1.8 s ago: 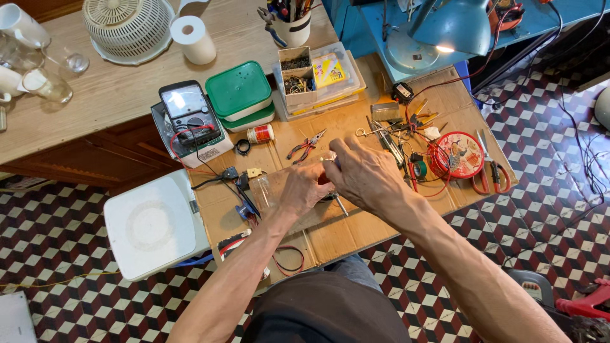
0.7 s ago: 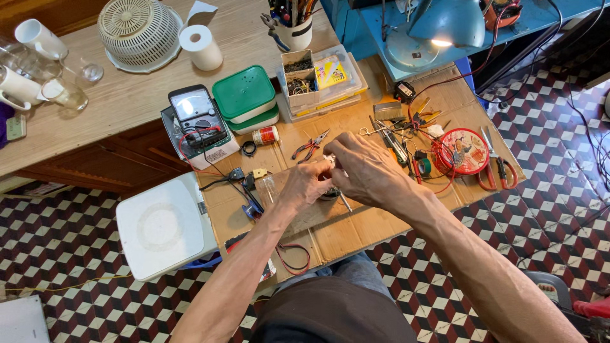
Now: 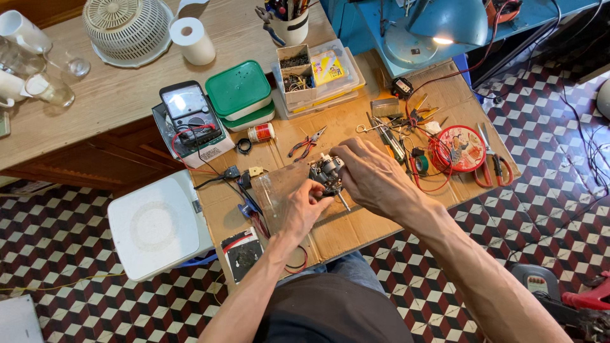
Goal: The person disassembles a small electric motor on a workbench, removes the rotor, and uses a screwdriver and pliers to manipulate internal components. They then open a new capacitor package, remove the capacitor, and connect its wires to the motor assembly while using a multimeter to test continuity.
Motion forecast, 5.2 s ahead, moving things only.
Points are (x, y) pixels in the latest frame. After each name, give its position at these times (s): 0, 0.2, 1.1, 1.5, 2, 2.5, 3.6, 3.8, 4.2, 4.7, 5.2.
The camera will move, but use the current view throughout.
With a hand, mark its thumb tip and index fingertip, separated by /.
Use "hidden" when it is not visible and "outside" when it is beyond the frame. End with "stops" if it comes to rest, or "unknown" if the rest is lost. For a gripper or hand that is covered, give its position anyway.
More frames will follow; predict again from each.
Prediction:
purple-handled screwdriver: hidden hidden hidden hidden hidden hidden (372, 146) (372, 152) (382, 163) stops
metal motor end cover with gearbox: (327, 170) (327, 170) (327, 170) (327, 170) (327, 170) (327, 170) (327, 170) (327, 170) (326, 176) (354, 153) (379, 136)
left hand: (334, 198)/(323, 189) (329, 199)/(321, 194) (330, 201)/(322, 199) (330, 193)/(321, 193) (333, 194)/(322, 195) (333, 195)/(323, 194) (331, 196)/(324, 198) (320, 208)/(314, 206) (311, 220)/(295, 201) (339, 218)/(305, 176) (350, 204)/(315, 182)
right hand: (336, 167)/(336, 154) (343, 170)/(348, 161) (342, 180)/(334, 173) (350, 179)/(330, 174) (340, 181)/(336, 169) (348, 181)/(331, 176) (385, 156)/(381, 148) (373, 164)/(377, 140) (318, 192)/(338, 165) (339, 169)/(366, 146) (372, 127)/(377, 128)

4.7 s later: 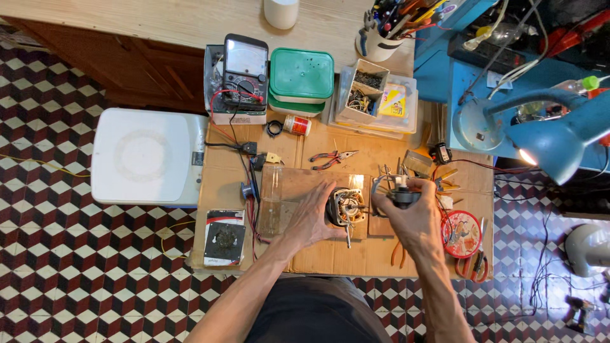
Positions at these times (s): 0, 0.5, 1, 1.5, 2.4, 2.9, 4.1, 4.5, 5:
metal motor end cover with gearbox: (398, 191) (413, 178) (383, 155) (397, 161) stops
old motor stator with copper windings: (348, 206) (357, 197) (361, 198) (358, 200) (353, 202) (366, 208) (468, 214) (484, 206) (457, 195)
left hand: (344, 237)/(331, 181) (368, 235)/(344, 197) (339, 212)/(333, 198) (358, 228)/(347, 179) (339, 226)/(340, 188) (343, 227)/(337, 187) (455, 240)/(442, 215) (507, 232)/(506, 212) (469, 199)/(459, 194)
right hand: (378, 200)/(410, 189) (417, 168)/(417, 168) (392, 151)/(410, 136) (363, 219)/(376, 189) (336, 211)/(373, 191) (346, 218)/(392, 194) (511, 215)/(471, 204) (516, 206)/(486, 196) (476, 203)/(474, 180)

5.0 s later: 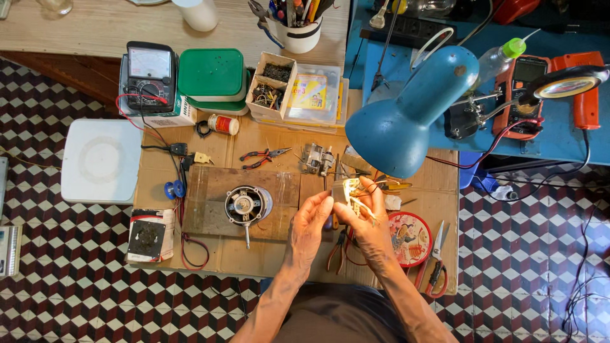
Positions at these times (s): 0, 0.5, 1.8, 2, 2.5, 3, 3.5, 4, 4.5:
old motor stator with copper windings: (349, 196) (353, 206) (412, 177) stops
new motor stator with copper windings: hidden hidden outside outside outside outside outside outside (568, 254)
clear plastic package with round blue label: hidden hidden outside outside outside outside outside outside (572, 255)
left hand: (329, 202)/(335, 195) (331, 207)/(340, 208) (372, 216)/(385, 224) (401, 222)/(421, 235) (501, 238)/(499, 238) (492, 223)/(486, 219) (479, 204)/(472, 198) (570, 196)/(546, 182) outside/(569, 270)
right hand: (340, 206)/(357, 180) (344, 211)/(368, 191) (416, 258)/(434, 247) (424, 256)/(440, 245) (543, 251)/(551, 239) outside outside outside (572, 227)/(520, 222)

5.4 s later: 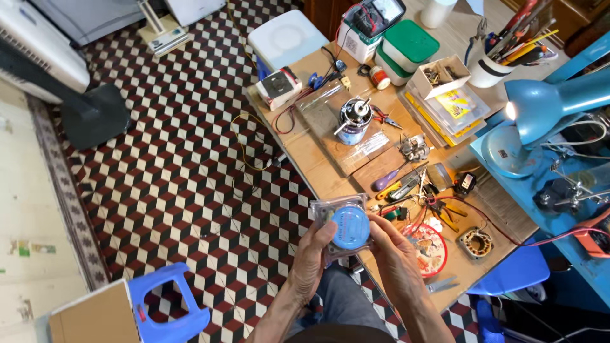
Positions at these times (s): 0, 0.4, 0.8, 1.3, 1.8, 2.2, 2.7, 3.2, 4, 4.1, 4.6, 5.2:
new motor stator with copper windings: (345, 230) (356, 188) (355, 169) (375, 164) (401, 168) (401, 167) (400, 151) (396, 147) (383, 164) (382, 164) (385, 162) (383, 169)
clear plastic package with round blue label: (347, 228) (357, 187) (357, 168) (378, 162) (402, 164) (402, 165) (400, 149) (396, 145) (384, 163) (383, 161) (386, 162) (383, 168)
red-handled scissors: (437, 287) (437, 287) (437, 287) (437, 287) (410, 299) (401, 310) (399, 216) (395, 204) (388, 199) stops
left hand: (329, 223)/(344, 214) (350, 169)/(362, 178) (362, 150)/(361, 173) (381, 148)/(385, 165) (408, 154)/(409, 171) (405, 158)/(405, 164) (405, 144)/(407, 146) (402, 142)/(405, 143) (389, 157)/(389, 165) (387, 158)/(388, 166) (392, 157)/(392, 168) (391, 164)/(391, 174)
right hand: (374, 226)/(361, 216) (380, 185)/(373, 182) (382, 182)/(372, 184) (381, 198)/(374, 193) (384, 297)/(402, 319) (394, 314)/(387, 311) (378, 218)/(390, 231) (378, 206)/(384, 220) (374, 199)/(378, 212) (372, 201)/(375, 215) (370, 199)/(373, 212) (369, 199)/(370, 212)

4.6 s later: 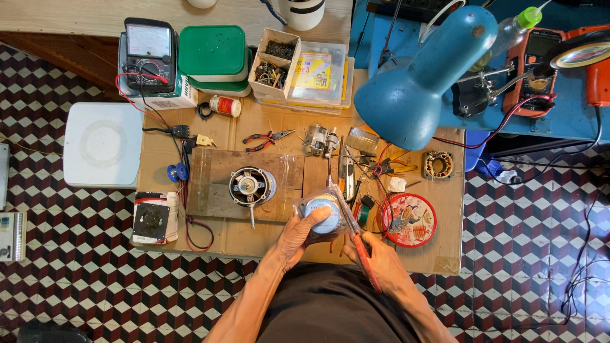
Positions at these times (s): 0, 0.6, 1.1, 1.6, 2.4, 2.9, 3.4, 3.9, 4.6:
new motor stator with copper windings: (322, 214) (326, 219) (316, 208) (316, 215) (313, 194) (314, 198) (326, 206) (320, 201) (316, 197)
clear plastic package with round blue label: (322, 215) (326, 220) (317, 208) (315, 216) (311, 194) (312, 198) (326, 207) (320, 202) (315, 198)
red-handled scissors: (357, 238) (355, 229) (370, 219) (358, 191) (361, 238) (354, 236) (357, 227) (351, 224) (366, 229)
left hand: (323, 211)/(329, 199) (329, 214)/(334, 202) (321, 215)/(318, 192) (311, 213)/(305, 187) (300, 181)/(307, 176) (303, 183)/(312, 179) (319, 193)/(327, 187) (316, 189)/(322, 185) (308, 197)/(308, 177)
right hand: (345, 249)/(356, 242) (343, 243)/(352, 240) (357, 223)/(356, 232) (338, 202)/(336, 201) (357, 260)/(351, 244) (343, 251)/(356, 244) (352, 248)/(344, 232) (340, 232)/(356, 240) (356, 243)/(368, 240)

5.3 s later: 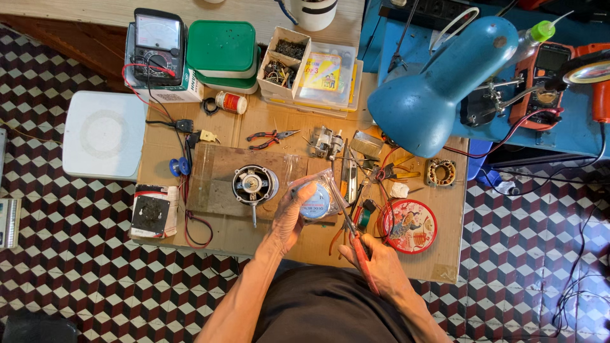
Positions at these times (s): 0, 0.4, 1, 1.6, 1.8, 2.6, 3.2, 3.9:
new motor stator with copper windings: (315, 199) (326, 213) (324, 211) (309, 207) (309, 206) (331, 204) (319, 225) (320, 215)
clear plastic package with round blue label: (315, 200) (326, 214) (324, 212) (306, 206) (307, 207) (332, 201) (339, 198) (334, 189)
red-handled scissors: (356, 238) (359, 235) (359, 233) (442, 247) (438, 246) (443, 247) stops
left hand: (310, 190)/(315, 179) (326, 206)/(328, 191) (321, 202)/(326, 190) (293, 186)/(315, 187) (295, 187)/(317, 183) (319, 202)/(325, 185) (305, 203)/(321, 208) (311, 193)/(324, 196)
right hand: (344, 252)/(357, 249) (349, 246)/(359, 244) (350, 242)/(358, 249) (427, 242)/(427, 264) (431, 231)/(441, 232) (349, 195)/(345, 186) (339, 182)/(342, 205) (315, 238)/(325, 196)

